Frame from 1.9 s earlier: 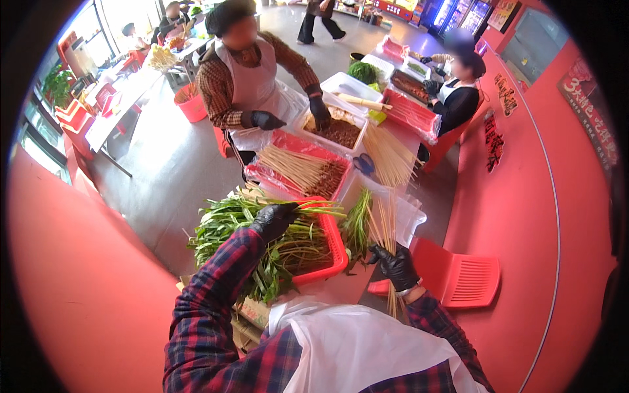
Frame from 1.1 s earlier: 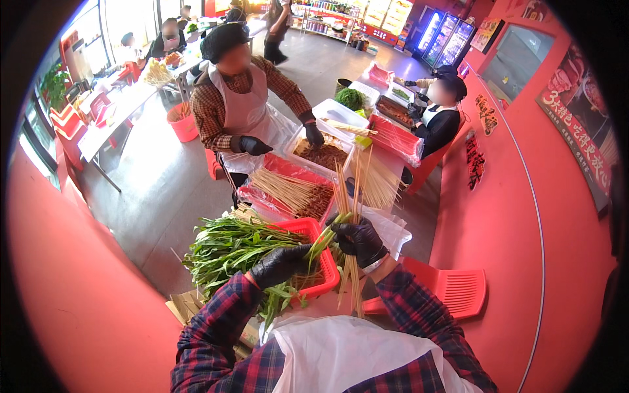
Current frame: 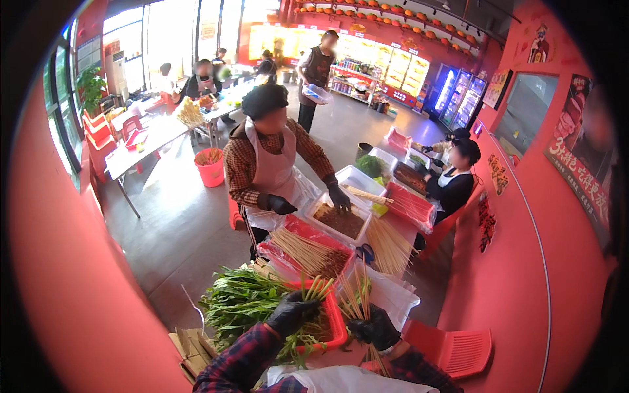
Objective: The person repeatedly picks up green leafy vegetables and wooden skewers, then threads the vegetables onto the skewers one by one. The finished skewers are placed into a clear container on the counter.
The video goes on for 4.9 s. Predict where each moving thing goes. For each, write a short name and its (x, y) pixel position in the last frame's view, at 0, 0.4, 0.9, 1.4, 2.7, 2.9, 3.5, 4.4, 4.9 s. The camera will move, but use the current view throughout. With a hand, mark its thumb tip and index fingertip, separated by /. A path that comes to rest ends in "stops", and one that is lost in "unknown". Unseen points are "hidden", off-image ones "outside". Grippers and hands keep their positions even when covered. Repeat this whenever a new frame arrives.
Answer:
bunch of leafy green stalks: (303, 309) (305, 312) (308, 314) (312, 317) (314, 322) (313, 324) (314, 322) (319, 324) (319, 326)
left hand: (315, 301)/(318, 293) (316, 302)/(319, 299) (320, 304)/(323, 301) (323, 308)/(326, 303) (323, 309)/(329, 307) (321, 309)/(327, 308) (325, 312)/(325, 308) stops

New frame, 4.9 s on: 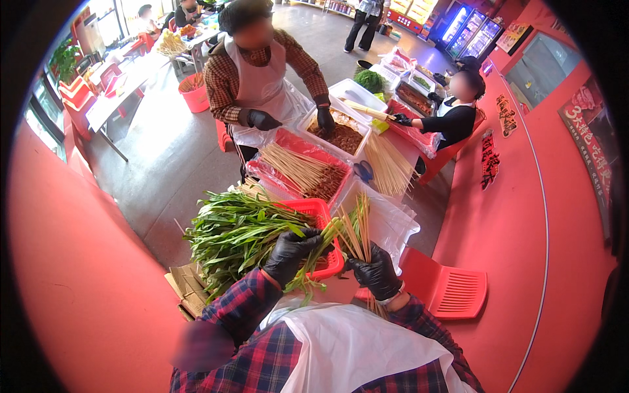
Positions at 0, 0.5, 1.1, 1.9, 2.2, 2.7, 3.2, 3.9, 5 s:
bundle of wooden skewers: (364, 258) (363, 259) (356, 257) (436, 270) (436, 303) (424, 292) (410, 285) (387, 270) (350, 230)
bunch of leafy green stalks: (313, 254) (312, 257) (320, 261) (348, 237) (360, 225) (354, 232) (354, 232) (354, 232) hidden
left hand: (320, 239)/(324, 235) (318, 239)/(324, 238) (327, 246)/(331, 248) (359, 239)/(361, 236) (368, 217)/(368, 221) (318, 199)/(318, 196) (286, 245)/(285, 244) (290, 233)/(292, 234) (306, 216)/(303, 214)
right hand: (352, 261)/(352, 257) (351, 261)/(349, 247) (344, 258)/(346, 246) (431, 259)/(432, 257) (434, 294)/(432, 295) (419, 285)/(421, 285) (400, 277)/(400, 275) (376, 263)/(375, 258) (329, 217)/(330, 219)

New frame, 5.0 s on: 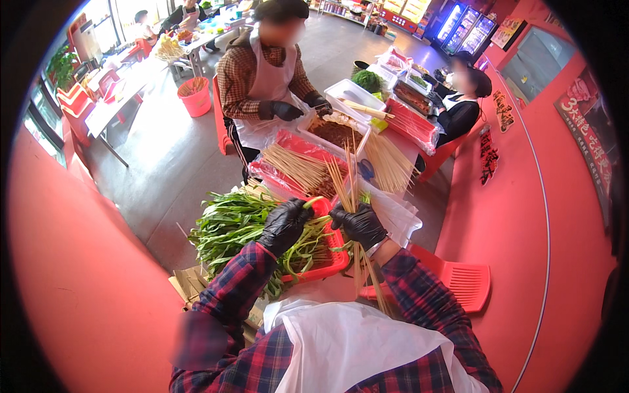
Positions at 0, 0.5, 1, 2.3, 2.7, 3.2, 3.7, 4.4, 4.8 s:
bundle of wooden skewers: (355, 224) (387, 232) (376, 253) (379, 251) (378, 253) (376, 254) (378, 253) (374, 255) (372, 255)
bunch of leafy green stalks: (292, 226) (301, 233) (307, 235) (318, 242) (314, 242) (316, 244) (320, 250) stops
left hand: (310, 212)/(307, 211) (315, 216)/(318, 212) (315, 220)/(318, 215) (321, 228)/(322, 220) (321, 226)/(322, 222) (327, 232)/(328, 230) (325, 241)/(330, 235) (320, 229)/(323, 225) (324, 231)/(326, 227)
right hand: (334, 212)/(334, 214) (362, 218)/(358, 210) (360, 255)/(360, 247) (364, 252)/(364, 245) (364, 257)/(362, 247) (362, 258)/(360, 249) (364, 255)/(361, 244) (361, 257)/(358, 248) (360, 257)/(358, 248)

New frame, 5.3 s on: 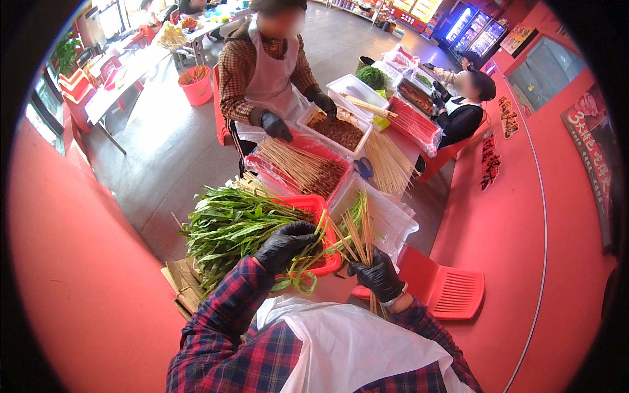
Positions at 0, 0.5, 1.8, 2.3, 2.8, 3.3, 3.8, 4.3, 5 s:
bundle of wooden skewers: (368, 261) (367, 262) (423, 252) (432, 310) (413, 287) (402, 284) (395, 275) (385, 273) (397, 293)
bunch of leafy green stalks: (310, 253) (310, 253) (347, 222) (358, 223) (354, 228) (354, 228) (354, 228) (354, 228) hidden
left hand: (313, 235)/(319, 232) (316, 237)/(318, 235) (349, 228)/(355, 224) (362, 216)/(360, 213) (303, 212)/(303, 212) (294, 224)/(292, 221) (306, 228)/(304, 227) (296, 232)/(295, 230) (314, 232)/(311, 227)
right hand: (354, 263)/(351, 252) (352, 263)/(350, 255) (419, 239)/(420, 237) (430, 300)/(428, 299) (405, 280)/(405, 280) (396, 279)/(393, 279) (386, 273)/(385, 274) (377, 269)/(374, 268) (389, 288)/(385, 288)

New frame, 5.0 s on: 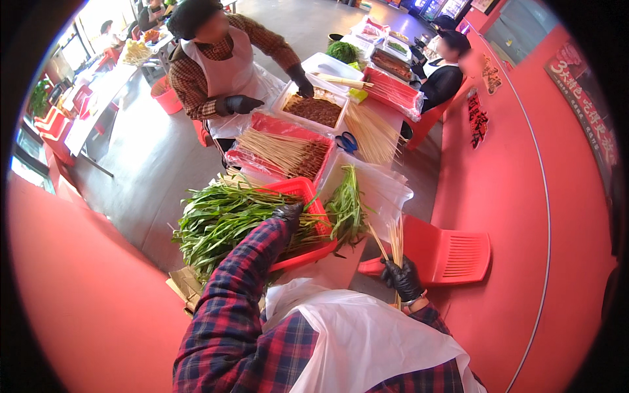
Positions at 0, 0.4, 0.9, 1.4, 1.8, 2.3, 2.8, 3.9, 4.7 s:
bundle of wooden skewers: (398, 265) (396, 261) (396, 258) (386, 240) (368, 233) (359, 236) stops
bunch of leafy green stalks: (280, 208) (282, 208) (279, 210) (240, 188) (269, 218) (280, 226) (279, 224) (279, 224) (290, 228)
left hand: (305, 215)/(302, 210) (304, 220)/(303, 209) (302, 216)/(304, 206) (263, 180)/(268, 171) (284, 199)/(287, 197) (289, 205)/(295, 207) (293, 209)/(293, 203) (292, 210)/(293, 204) (299, 213)/(303, 212)
right hand: (389, 261)/(385, 261) (386, 258)/(382, 259) (386, 256)/(382, 257) (371, 243)/(371, 235) (352, 236)/(355, 230) (344, 243)/(346, 238) (345, 243)/(347, 239) (347, 243)/(344, 230) (348, 245)/(349, 239)

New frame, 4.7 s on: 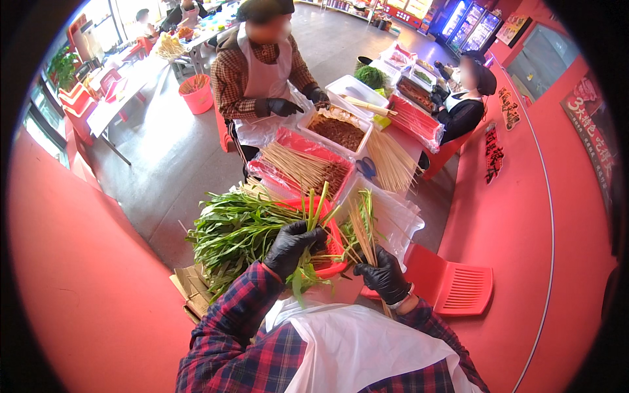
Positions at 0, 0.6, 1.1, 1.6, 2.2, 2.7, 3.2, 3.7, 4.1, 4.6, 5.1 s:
bundle of wooden skewers: (372, 260) (374, 263) (374, 264) (372, 264) (373, 265) (374, 265) (371, 264) (371, 264) (375, 264) (381, 260) (384, 266)
bunch of leafy green stalks: (308, 244) (304, 243) (304, 246) (306, 248) (308, 253) (311, 253) (313, 254) (314, 252) (318, 250) (320, 250) (328, 246)
left hand: (318, 231)/(321, 230) (311, 227)/(316, 222) (310, 231)/(313, 223) (311, 232)/(314, 224) (309, 235)/(315, 227) (314, 234)/(316, 230) (315, 237)/(318, 235) (304, 229)/(317, 232) (304, 231)/(314, 228) (290, 237)/(298, 220) (317, 232)/(325, 224)
right hand: (359, 266)/(361, 261) (361, 267)/(360, 258) (362, 269)/(362, 263) (360, 269)/(361, 265) (361, 269)/(361, 263) (361, 270)/(360, 263) (360, 270)/(359, 264) (360, 269)/(359, 263) (362, 268)/(362, 261) (368, 265)/(369, 255) (372, 272)/(372, 261)

